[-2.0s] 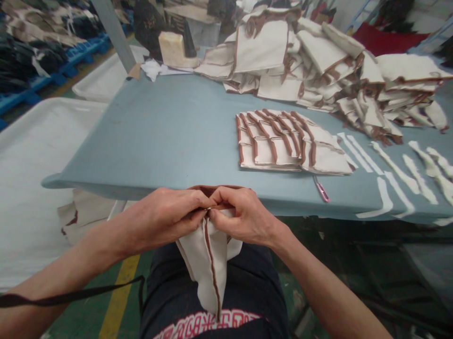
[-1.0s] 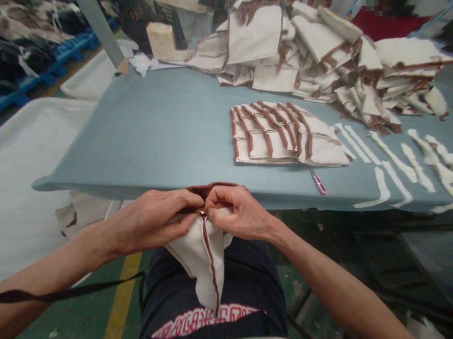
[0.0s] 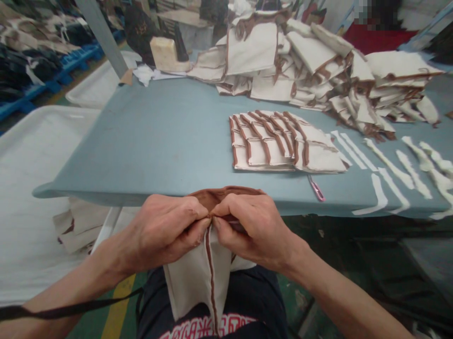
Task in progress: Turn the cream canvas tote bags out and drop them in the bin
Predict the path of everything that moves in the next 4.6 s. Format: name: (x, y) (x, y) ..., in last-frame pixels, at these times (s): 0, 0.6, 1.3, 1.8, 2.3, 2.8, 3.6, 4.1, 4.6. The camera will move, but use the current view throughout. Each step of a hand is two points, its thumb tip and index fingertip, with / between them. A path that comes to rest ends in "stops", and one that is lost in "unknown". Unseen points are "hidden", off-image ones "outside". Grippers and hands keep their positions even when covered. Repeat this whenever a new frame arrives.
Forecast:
cream canvas tote bag with brown trim: (204, 260) (204, 244) (198, 247) (193, 252) (193, 257) (194, 251) (195, 271) (195, 273) (198, 261)
right hand: (217, 213)/(215, 225) (216, 212)/(210, 217) (211, 222)/(213, 232) (211, 216)/(210, 227) (218, 213)/(212, 223) (205, 211)/(222, 225) (188, 239)/(197, 234) (188, 218)/(211, 229) (267, 200)/(275, 218)

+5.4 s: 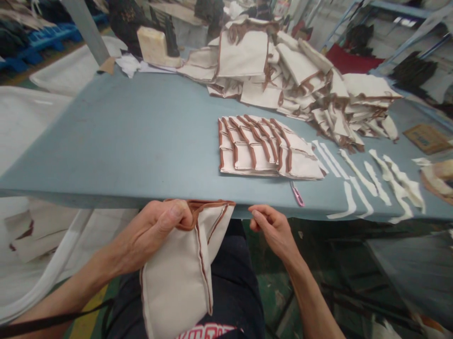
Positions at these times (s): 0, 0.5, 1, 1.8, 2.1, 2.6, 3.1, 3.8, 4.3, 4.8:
cream canvas tote bag with brown trim: (180, 266) (162, 286) (160, 286) (166, 285) (171, 288) (167, 288) (157, 298) (156, 298) (161, 291) (159, 298)
left hand: (186, 202)/(178, 234) (115, 208)/(172, 230) (129, 199)/(147, 236) (158, 246)/(162, 256) (173, 241)/(163, 243) (174, 225)/(156, 242) (166, 244)/(155, 248) (169, 229)/(166, 245) (167, 223)/(163, 242) (172, 234)/(162, 251)
right hand: (253, 209)/(248, 212) (147, 253)/(162, 231) (169, 219)/(179, 226) (181, 235)/(195, 243) (184, 228)/(196, 236) (177, 231)/(191, 236) (167, 247)/(177, 238) (182, 223)/(186, 240) (188, 221)/(184, 231) (184, 230)/(184, 246)

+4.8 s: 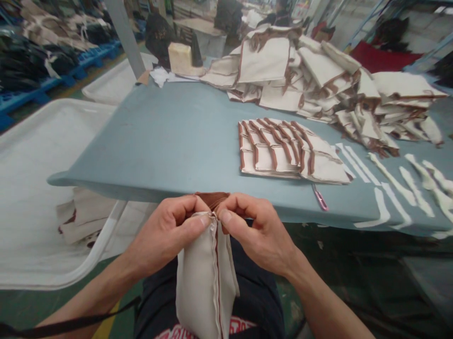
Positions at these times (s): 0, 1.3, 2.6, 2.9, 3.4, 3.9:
cream canvas tote bag with brown trim: (205, 267) (203, 269) (202, 267) (203, 268) (203, 265) (198, 256)
left hand: (213, 218)/(202, 233) (211, 210)/(198, 228) (203, 217)/(199, 228) (211, 215)/(201, 226) (207, 213)/(194, 230) (198, 202)/(196, 219)
right hand: (223, 215)/(222, 229) (211, 217)/(216, 225) (202, 217)/(214, 222) (204, 215)/(216, 222) (216, 204)/(219, 202) (191, 237)/(202, 232)

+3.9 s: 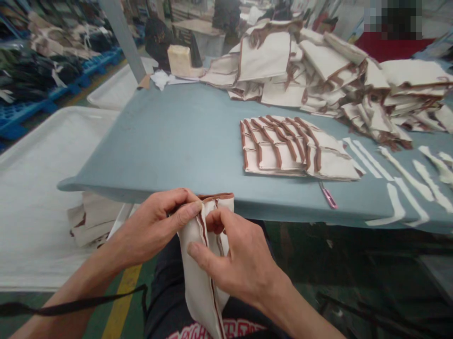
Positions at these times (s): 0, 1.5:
cream canvas tote bag with brown trim: (204, 259) (196, 252)
left hand: (202, 205)/(201, 222) (192, 209)/(190, 243)
right hand: (197, 240)/(208, 235) (190, 239)/(206, 245)

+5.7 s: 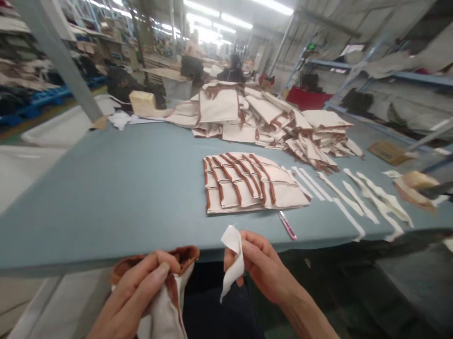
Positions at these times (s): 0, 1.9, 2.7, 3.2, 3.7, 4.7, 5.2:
white fabric strip: (234, 262) (185, 283) (146, 334) (144, 338) outside outside outside
right hand: (240, 239)/(232, 256) (185, 265)/(191, 280) (149, 318)/outside (147, 316)/(149, 338) (144, 318)/outside (134, 322)/outside (133, 323)/outside

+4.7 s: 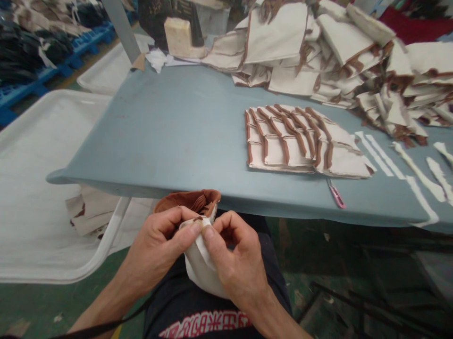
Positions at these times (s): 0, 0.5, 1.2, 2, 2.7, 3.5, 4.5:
cream canvas tote bag with brown trim: (198, 247) (201, 250) (194, 244) (210, 257) (212, 257) (209, 257) (209, 259)
white fabric strip: (205, 245) (205, 250) (198, 258) (211, 279) (213, 284) (216, 287) (211, 289)
left hand: (202, 223)/(199, 235) (202, 224)/(197, 239) (194, 219)/(190, 231) (209, 228)/(203, 240) (214, 231)/(209, 242) (207, 215)/(209, 240) (211, 230)/(200, 247)
right hand: (205, 225)/(213, 244) (203, 227)/(213, 243) (204, 294)/(216, 310) (222, 226)/(222, 229) (224, 226)/(224, 231) (227, 231)/(231, 236) (222, 230)/(222, 239)

